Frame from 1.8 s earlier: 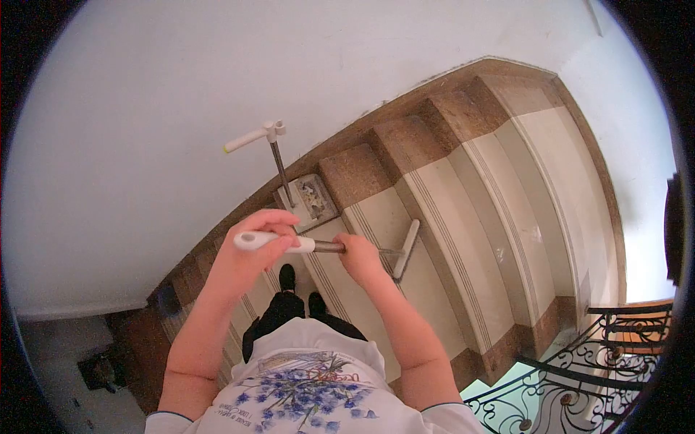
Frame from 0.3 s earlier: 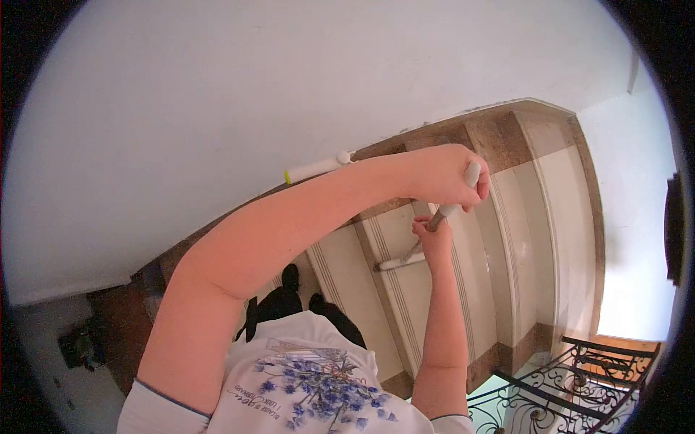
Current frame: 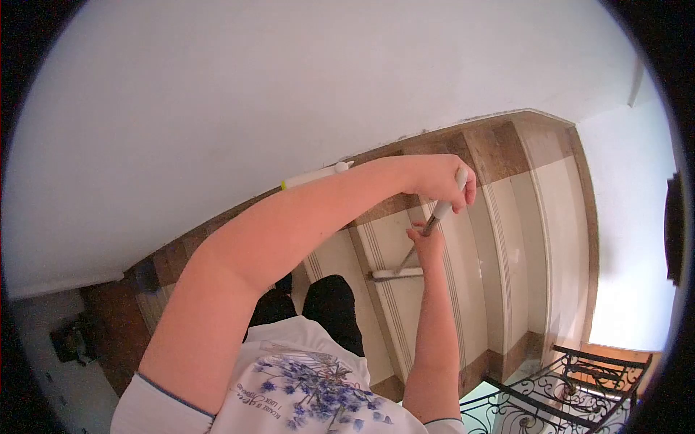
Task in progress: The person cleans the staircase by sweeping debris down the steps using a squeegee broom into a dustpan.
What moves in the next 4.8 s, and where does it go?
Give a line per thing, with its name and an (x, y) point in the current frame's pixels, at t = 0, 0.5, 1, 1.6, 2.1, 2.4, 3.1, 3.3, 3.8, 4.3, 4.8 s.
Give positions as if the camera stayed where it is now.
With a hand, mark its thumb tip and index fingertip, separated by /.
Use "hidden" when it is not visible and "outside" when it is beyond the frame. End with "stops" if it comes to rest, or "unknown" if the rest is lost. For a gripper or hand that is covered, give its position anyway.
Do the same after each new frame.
white broom with metal handle: (414, 248) (430, 190) (447, 166) (417, 204) (394, 168) (417, 180) (394, 195) (391, 202) (397, 199) (379, 206) (387, 216)
left hand: (462, 208)/(465, 204) (487, 152)/(489, 149) (522, 146)/(519, 143) (442, 167)/(439, 167) (410, 131)/(408, 132) (396, 153)/(395, 149) (372, 265)/(384, 252) (380, 280)/(393, 268) (382, 269)/(400, 260) (370, 295)/(384, 283) (394, 308)/(426, 282)
right hand: (410, 230)/(416, 226) (420, 170)/(423, 170) (430, 156)/(432, 155) (400, 214)/(401, 207) (379, 180)/(377, 175) (372, 183)/(369, 175) (374, 222)/(368, 218) (375, 234)/(368, 229) (390, 223)/(384, 214) (375, 236)/(369, 223) (397, 228)/(390, 234)

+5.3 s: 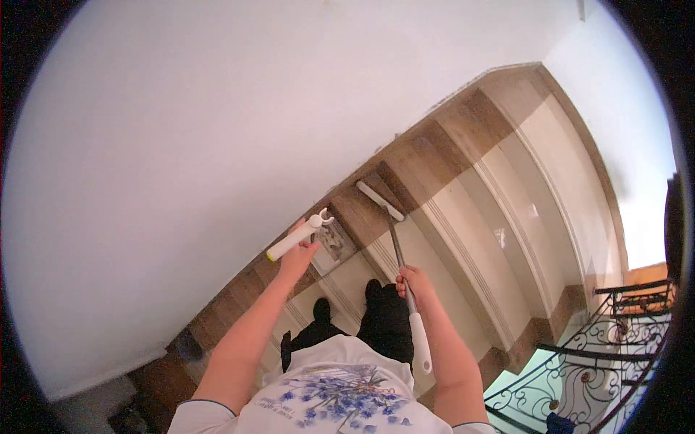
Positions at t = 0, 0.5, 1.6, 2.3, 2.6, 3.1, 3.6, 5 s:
white broom with metal handle: (399, 253) (394, 270) (411, 265) (407, 258) (405, 245) (413, 249) (398, 247) (395, 250)
left hand: (319, 245)/(305, 234) (332, 226)/(325, 226) (330, 226)/(321, 221) (338, 232)/(328, 226) (337, 232)/(326, 227) (333, 229)/(325, 228) (334, 228)/(326, 225) (331, 227)/(321, 222)
right hand: (401, 269)/(400, 273) (396, 299)/(398, 290) (409, 285)/(408, 282) (408, 275)/(408, 277) (400, 252)/(400, 255) (411, 258)/(413, 260) (396, 261)/(397, 262) (394, 266)/(395, 267)

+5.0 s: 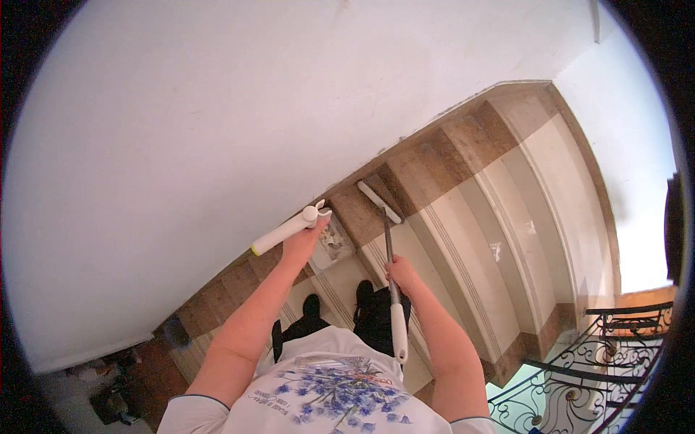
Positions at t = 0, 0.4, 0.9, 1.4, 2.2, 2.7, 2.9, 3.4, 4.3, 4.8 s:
white broom with metal handle: (389, 250) (401, 260) (389, 266) (401, 271) (368, 279) (380, 270) (371, 274) (382, 273) (407, 271) (448, 250)
white long-handled dustpan: (330, 242) (330, 244) (329, 241) (328, 247) (329, 251) (327, 249) (327, 251) (323, 247) (320, 246) (380, 215)
left hand: (327, 220)/(318, 214) (324, 219)/(316, 213) (319, 212)/(312, 208) (321, 218)/(315, 212) (323, 227)/(317, 222) (320, 227)/(312, 222) (320, 228)/(312, 224) (305, 230)/(299, 228) (260, 247)/(260, 252) (325, 196)/(321, 204)
right hand: (386, 265)/(387, 266) (406, 276)/(404, 277) (396, 288)/(396, 281) (405, 292)/(403, 283) (372, 286)/(373, 290) (381, 287)/(382, 291) (370, 289)/(370, 287) (386, 287)/(384, 286) (416, 279)/(412, 277) (464, 255)/(456, 260)

